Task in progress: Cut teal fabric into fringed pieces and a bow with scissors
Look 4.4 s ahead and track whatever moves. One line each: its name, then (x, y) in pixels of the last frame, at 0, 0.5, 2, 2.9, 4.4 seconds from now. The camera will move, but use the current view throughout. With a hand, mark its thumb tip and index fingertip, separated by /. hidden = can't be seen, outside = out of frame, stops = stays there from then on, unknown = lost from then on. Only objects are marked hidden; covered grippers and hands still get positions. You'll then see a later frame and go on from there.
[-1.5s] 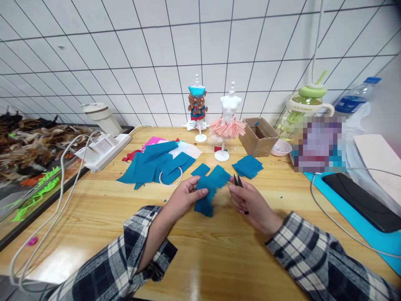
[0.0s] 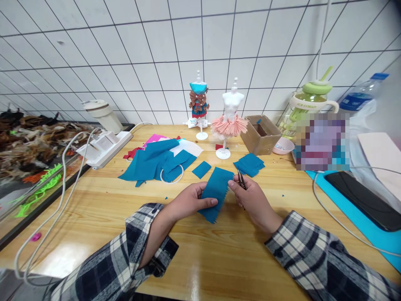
fringed teal fabric strip: (217, 191) (216, 189) (209, 183) stops
black thread snips: (242, 183) (243, 181) (218, 195) stops
left hand: (220, 202)/(222, 193) (219, 201)/(222, 186) (213, 188)/(211, 188) (214, 189)/(212, 189) (214, 191)/(210, 192)
right hand: (228, 180)/(230, 184) (230, 178)/(233, 181) (220, 193)/(219, 205) (218, 195)/(222, 206) (218, 195)/(222, 208)

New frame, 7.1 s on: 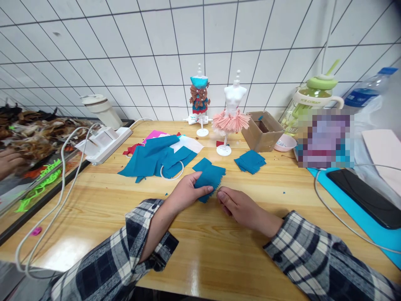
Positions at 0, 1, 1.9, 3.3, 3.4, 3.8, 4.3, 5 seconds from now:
fringed teal fabric strip: (210, 180) (208, 180) (218, 180) (207, 178) (208, 180) (212, 195) (249, 157) (249, 159)
black thread snips: (219, 192) (218, 192) (244, 179) (263, 173) hidden hidden hidden (237, 183)
small folded teal fabric rectangle: (202, 165) (202, 165) (202, 165) (202, 165) (202, 165) (202, 165) (202, 165) (208, 171)
left hand: (215, 188)/(212, 185) (212, 186)/(210, 174) (217, 195)/(218, 179) (196, 186)/(204, 181) (200, 184)/(202, 184) (217, 195)/(214, 192) (204, 186)/(206, 179) (201, 176)/(204, 176)
right hand: (218, 193)/(224, 207) (218, 191)/(223, 204) (229, 175)/(235, 178) (253, 164)/(251, 156) unknown

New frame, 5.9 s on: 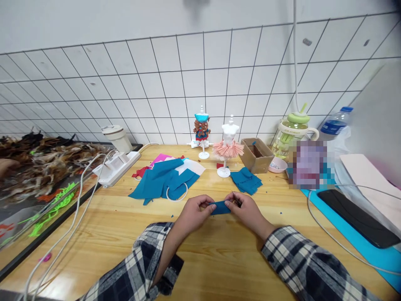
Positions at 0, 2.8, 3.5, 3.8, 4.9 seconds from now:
black thread snips: (236, 200) (247, 201) (240, 196) (241, 201) (226, 207)
small folded teal fabric rectangle: (220, 207) (215, 197) (218, 203) (222, 202) (218, 188)
left hand: (216, 207)/(216, 205) (217, 201)/(214, 203) (222, 205)/(218, 208) (226, 209)/(223, 208) (218, 197)/(216, 201)

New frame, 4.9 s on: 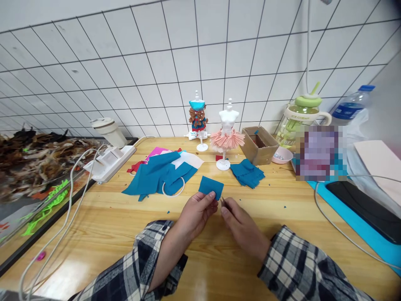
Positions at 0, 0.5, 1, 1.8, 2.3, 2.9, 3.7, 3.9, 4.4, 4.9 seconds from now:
black thread snips: (224, 204) (246, 203) (247, 199) (244, 199) (224, 205) (221, 207) stops
small folded teal fabric rectangle: (211, 187) (222, 201) (221, 204) (218, 196) (208, 184) (212, 188) (211, 190) (211, 190) (211, 189) (212, 187)
left hand: (215, 193)/(213, 197) (219, 200)/(220, 197) (224, 208)/(224, 209) (223, 202)/(219, 197) (210, 190)/(208, 192) (216, 196)/(213, 196) (217, 197)/(212, 200) (217, 196)/(213, 200) (216, 195)/(214, 197) (213, 192)/(211, 191)
right hand: (224, 205)/(224, 213) (232, 201)/(229, 202) (236, 199)/(229, 187) (229, 202)/(230, 204) (224, 205)/(223, 212) (221, 210)/(216, 215) (220, 211)/(218, 218) (220, 211)/(218, 217) (219, 211)/(218, 217) (225, 206)/(220, 215)

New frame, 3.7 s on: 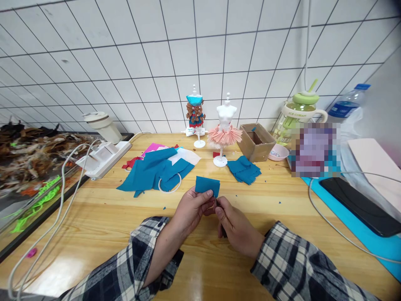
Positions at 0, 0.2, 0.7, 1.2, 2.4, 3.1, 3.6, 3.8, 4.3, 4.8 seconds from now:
left hand: (213, 192)/(208, 196) (213, 192)/(209, 196) (212, 191)/(210, 193) (209, 188)/(207, 187) (216, 193)/(214, 193) (216, 193)/(215, 192) (214, 191)/(211, 191) stops
right hand: (215, 207)/(214, 214) (215, 206)/(213, 213) (215, 207)/(213, 213) (220, 202)/(216, 211) (219, 205)/(223, 218) (219, 204)/(225, 218) (219, 205)/(222, 217) (219, 204)/(220, 215) (218, 204)/(218, 213) (217, 204)/(217, 213)

